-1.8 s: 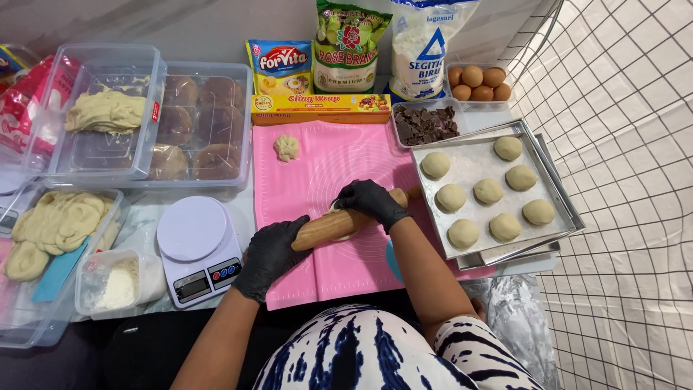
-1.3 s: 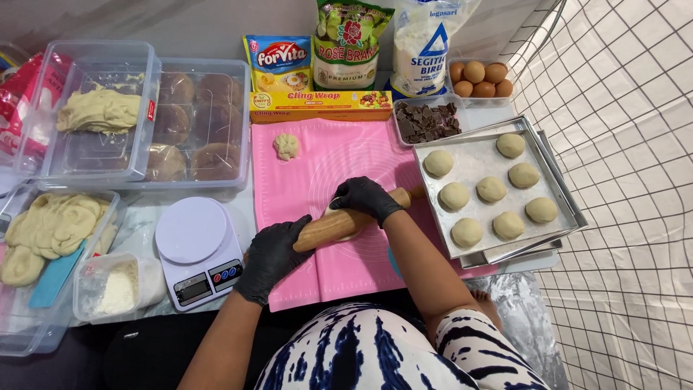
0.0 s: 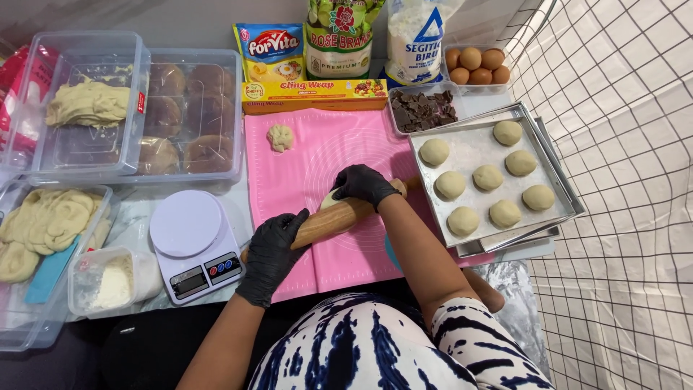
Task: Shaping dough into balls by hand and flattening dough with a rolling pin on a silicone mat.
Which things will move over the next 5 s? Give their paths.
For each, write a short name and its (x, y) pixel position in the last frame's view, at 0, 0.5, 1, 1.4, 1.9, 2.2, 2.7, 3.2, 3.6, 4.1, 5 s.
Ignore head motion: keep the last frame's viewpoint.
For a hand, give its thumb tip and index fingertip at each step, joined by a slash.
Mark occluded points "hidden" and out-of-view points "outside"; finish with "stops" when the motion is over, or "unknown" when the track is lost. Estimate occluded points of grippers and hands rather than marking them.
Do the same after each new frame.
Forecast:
wooden rolling pin: (331, 220) (327, 207) (329, 210) (334, 236) (321, 191) (324, 199) (331, 190) (330, 189) (331, 190) (331, 191) (332, 185)
piece of pale dough: (337, 208) (339, 215) (339, 215) (342, 225) (327, 196) (329, 200) (333, 208) (341, 207) stops
left hand: (309, 242)/(305, 208) (302, 229)/(296, 196) (307, 225)/(302, 190) (318, 273)/(312, 239) (295, 180)/(277, 150) (311, 223)/(301, 182) (311, 219)/(301, 194) (310, 214)/(297, 192) (310, 219)/(298, 190) (314, 222)/(298, 193) (317, 218)/(298, 197)
right hand: (331, 197)/(333, 188) (337, 193)/(331, 172) (332, 199)/(334, 170) (351, 257)/(355, 214) (312, 164)/(318, 137) (318, 203)/(315, 161) (327, 212)/(327, 206) (347, 220)/(340, 216) (346, 215)/(345, 206) (349, 196)/(361, 195) (341, 197)/(350, 190)

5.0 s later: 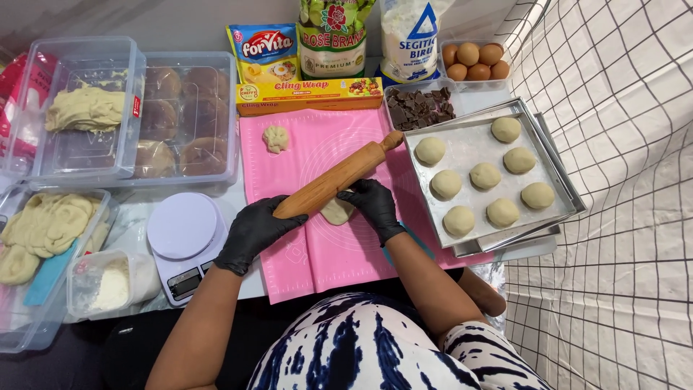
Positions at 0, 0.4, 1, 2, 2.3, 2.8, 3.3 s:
wooden rolling pin: (325, 185) (324, 184) (322, 183) (280, 155) (268, 167) (245, 169) (269, 177)
piece of pale dough: (337, 210) (336, 209) (333, 208) (330, 202) (332, 202) (326, 203) (320, 203)
left hand: (309, 218)/(291, 198) (309, 219)/(290, 201) (308, 221)/(288, 202) (278, 205)/(251, 190) (268, 218)/(240, 202) (252, 224)/(221, 211) (274, 220)/(254, 216)
right hand: (335, 197)/(346, 189) (333, 196)/(344, 188) (327, 203)/(339, 187) (333, 198)/(337, 180) (349, 179)/(347, 165) (324, 197)/(325, 185) (314, 220)/(312, 190)

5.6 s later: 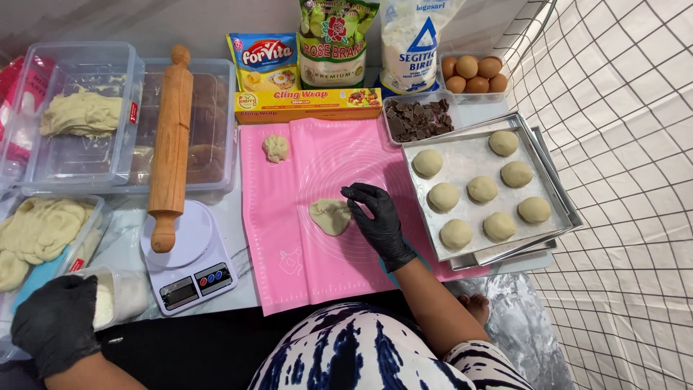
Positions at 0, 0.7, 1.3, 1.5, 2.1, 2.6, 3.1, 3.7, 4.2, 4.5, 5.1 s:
left hand: (57, 285)/(47, 284) (324, 208)/(321, 203) (319, 260)/(298, 204) (321, 264)/(299, 206) (331, 222)/(322, 208) (331, 218)/(322, 212) (329, 228)/(321, 224) (337, 230)/(325, 216) (331, 230)/(321, 218) (331, 231)/(322, 219) (331, 227)/(322, 224)
right hand: (346, 202)/(343, 189) (359, 202)/(357, 191) (322, 224)/(320, 200) (323, 233)/(322, 225) (337, 205)/(341, 182) (332, 231)/(339, 186) (345, 218)/(343, 190) (430, 113)/(427, 107) (421, 109)/(430, 109) (429, 111)/(437, 110) (425, 95)/(431, 93)

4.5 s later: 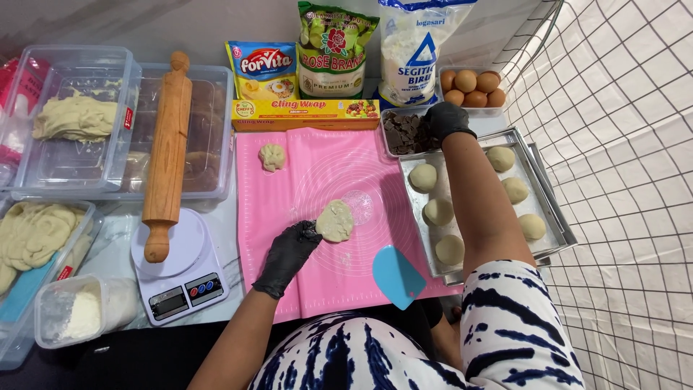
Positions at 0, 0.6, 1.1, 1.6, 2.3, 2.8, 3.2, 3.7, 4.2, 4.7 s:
dark chocolate piece: hidden (430, 110) (338, 227) hidden hidden hidden hidden hidden hidden hidden
left hand: (326, 241)/(317, 228) (327, 236)/(318, 232) (325, 230)/(319, 229) (328, 229)/(321, 228) (330, 230)/(336, 221) (336, 230)/(325, 221) (336, 223)/(327, 205) (336, 220)/(332, 208) (334, 226)/(327, 202) (341, 233)/(338, 217)
right hand: (428, 122)/(435, 121) (424, 107)/(430, 104) (344, 227)/(340, 218) (337, 228)/(337, 223) (347, 217)/(347, 207) (338, 221)/(339, 207) (331, 221)/(330, 209) (341, 223)/(339, 213) (335, 225)/(331, 214) (335, 233)/(335, 213)

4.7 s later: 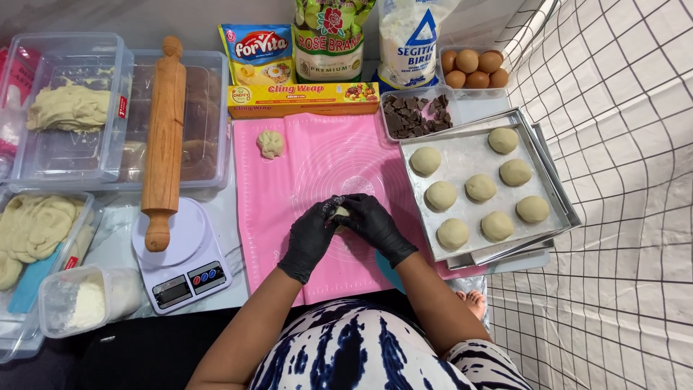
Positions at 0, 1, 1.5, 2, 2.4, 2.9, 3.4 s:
piece of pale dough: (340, 213) (348, 221) (344, 228) (335, 219) (333, 218) (323, 211) (323, 212)
left hand: (340, 219)/(337, 203) (344, 234)/(331, 198) (338, 232)/(326, 202) (328, 226)/(320, 202) (322, 210)/(321, 194) (317, 212)/(321, 191) (314, 209)/(312, 193)
right hand: (334, 219)/(334, 199) (346, 234)/(354, 200) (339, 238)/(348, 212) (328, 232)/(341, 204) (327, 224)/(341, 203) (321, 226)/(350, 188) (317, 227)/(337, 190)

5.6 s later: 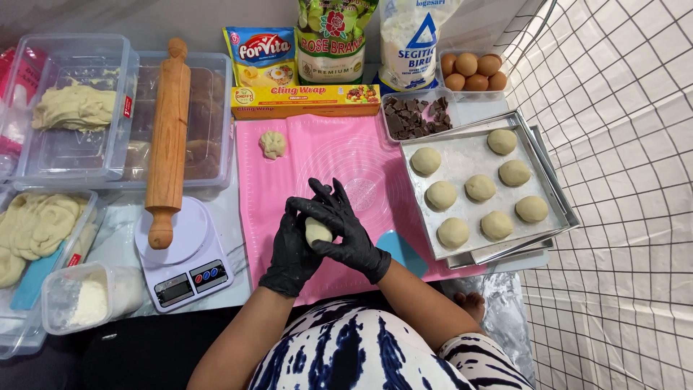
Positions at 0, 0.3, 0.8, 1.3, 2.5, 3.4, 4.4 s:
left hand: (297, 199)/(331, 186) (290, 196)/(335, 185) (291, 201)/(333, 189) (290, 191)/(335, 188) (311, 197)/(331, 196) (320, 223)/(329, 202) (324, 199)/(348, 200)
right hand: (307, 243)/(294, 202) (286, 260)/(298, 198) (290, 237)/(298, 201) (301, 247)/(310, 203) (307, 253)/(313, 197) (295, 239)/(316, 191) (302, 260)/(314, 202)

